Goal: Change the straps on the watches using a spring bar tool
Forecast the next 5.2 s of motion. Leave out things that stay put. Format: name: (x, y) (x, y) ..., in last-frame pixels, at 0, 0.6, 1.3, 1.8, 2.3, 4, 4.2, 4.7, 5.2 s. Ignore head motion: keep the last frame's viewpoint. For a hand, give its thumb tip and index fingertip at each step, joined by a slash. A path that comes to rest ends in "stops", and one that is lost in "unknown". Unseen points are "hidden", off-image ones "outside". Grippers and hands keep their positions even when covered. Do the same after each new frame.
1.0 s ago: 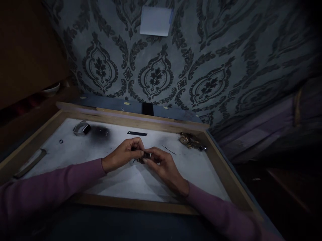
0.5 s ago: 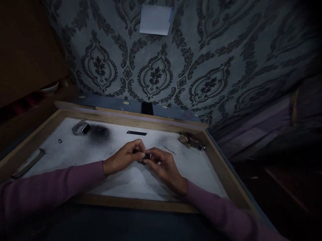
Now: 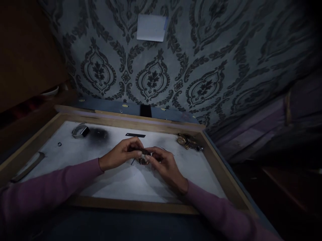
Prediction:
rose-gold metal wristwatch: (144, 159) (143, 154) (146, 152) (143, 153) (168, 154) (201, 158) stops
left hand: (145, 153)/(143, 151) (144, 142)/(144, 146) (142, 149)/(142, 147) (140, 147)/(139, 144) (177, 150)/(168, 142) (179, 170)/(181, 168) (150, 167)/(152, 163) (76, 127)/(80, 127) (81, 127)/(79, 123)
right hand: (145, 156)/(142, 153) (146, 151)/(144, 152) (154, 148)/(150, 150) (148, 162)/(144, 155) (165, 161)/(168, 153) (207, 165)/(203, 157) unknown

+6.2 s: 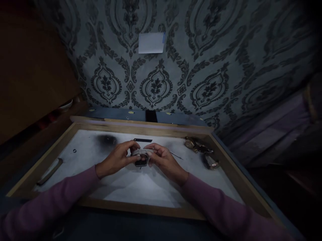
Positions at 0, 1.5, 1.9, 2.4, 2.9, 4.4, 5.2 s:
smartwatch with gray strap: (141, 159) (141, 157) (141, 157) (141, 163) (137, 165) (143, 151) (137, 155)
left hand: (141, 156)/(141, 152) (136, 142)/(134, 146) (138, 154)/(141, 143) (144, 157)/(141, 158) (144, 157)/(141, 161) (147, 172)/(149, 168) (140, 166)/(142, 151)
right hand: (146, 152)/(143, 150) (144, 154)/(144, 151) (144, 154)/(145, 151) (142, 156)/(144, 157) (140, 164)/(145, 159) (148, 131)/(148, 131) (137, 130)/(138, 132)

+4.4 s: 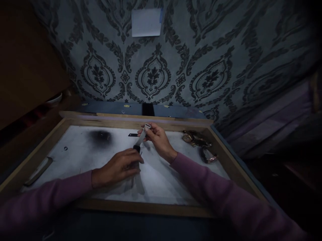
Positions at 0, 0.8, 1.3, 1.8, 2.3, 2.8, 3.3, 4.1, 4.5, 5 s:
smartwatch with gray strap: (137, 147) (131, 152) (131, 154) (130, 155) (130, 154) (143, 148) (138, 152) stops
thin metal spring bar tool: hidden hidden hidden (172, 149) (170, 150) (161, 145) (162, 143) (161, 140) stops
left hand: (141, 169)/(144, 165) (134, 163)/(137, 147) (132, 165)/(137, 146) (130, 162)/(136, 147) (131, 162)/(137, 147) (139, 156)/(145, 159) (147, 155)/(154, 153) (147, 152)/(160, 148) stops
right hand: (143, 126)/(142, 126) (131, 125)/(132, 128) (135, 131)/(135, 129) (174, 150)/(173, 149) (170, 150)/(172, 152) (157, 142)/(162, 144) (161, 140)/(164, 139) (161, 138)/(163, 137) (159, 137)/(160, 136) (158, 138)/(159, 136)

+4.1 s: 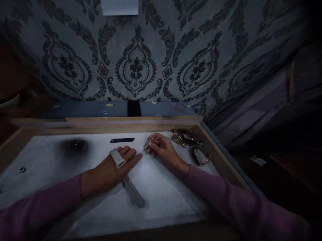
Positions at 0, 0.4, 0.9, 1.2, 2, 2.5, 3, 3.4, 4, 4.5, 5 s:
smartwatch with gray strap: (121, 167) (120, 165) (119, 164) (119, 165) (118, 166) (118, 166) (117, 167) (117, 165) (115, 162) (116, 167) (117, 170)
thin metal spring bar tool: (148, 144) (146, 142) (146, 143) (145, 143) (146, 145) (149, 152) (148, 156) stops
left hand: (130, 163)/(145, 156) (130, 161)/(145, 156) (132, 162)/(145, 156) (132, 162)/(144, 156) (133, 161)/(141, 159) (131, 161)/(142, 156) (134, 162)/(141, 160) (133, 164)/(141, 162) (131, 163)/(144, 159) (129, 163)/(142, 157) (129, 163)/(141, 156)
right hand: (146, 142)/(149, 140) (144, 142)/(146, 139) (143, 142)/(145, 140) (143, 142)/(145, 140) (143, 143)/(145, 142) (145, 152)/(153, 154) (148, 157)/(152, 160) stops

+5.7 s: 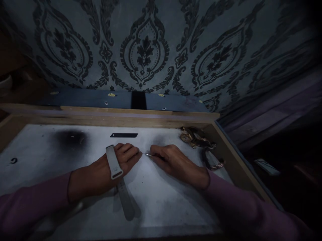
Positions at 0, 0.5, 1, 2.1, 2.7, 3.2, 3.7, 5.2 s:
smartwatch with gray strap: (116, 171) (116, 169) (113, 165) (115, 155) (115, 157) (117, 168) (116, 169) (117, 173)
left hand: (132, 163)/(144, 156) (132, 162)/(143, 160) (130, 161)/(144, 162) (132, 156)/(137, 153) (131, 155)/(141, 154) (134, 160)/(140, 158) (134, 159)/(139, 157) (129, 164)/(139, 156)
right hand: (153, 157)/(158, 163) (153, 156)/(154, 162) (153, 156)/(152, 160) (148, 157)/(149, 160) (148, 158)/(150, 162) (148, 155)/(150, 159) (147, 154)/(150, 158) (148, 156)/(153, 161)

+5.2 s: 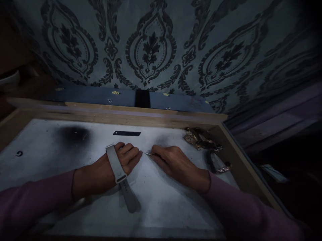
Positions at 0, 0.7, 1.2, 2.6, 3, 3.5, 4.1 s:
smartwatch with gray strap: (118, 171) (118, 168) (116, 166) (114, 152) stops
thin metal spring bar tool: (149, 154) (149, 153) (148, 154) (143, 156) stops
left hand: (131, 162)/(142, 155) (132, 159)/(140, 158) (134, 158)/(139, 159) (135, 152)/(138, 156) (135, 154)/(137, 159) (135, 156)/(134, 162) (134, 155)/(139, 157)
right hand: (151, 156)/(155, 161) (150, 155)/(154, 161) (149, 154)/(152, 160) (147, 156)/(148, 160) (146, 157)/(147, 162) stops

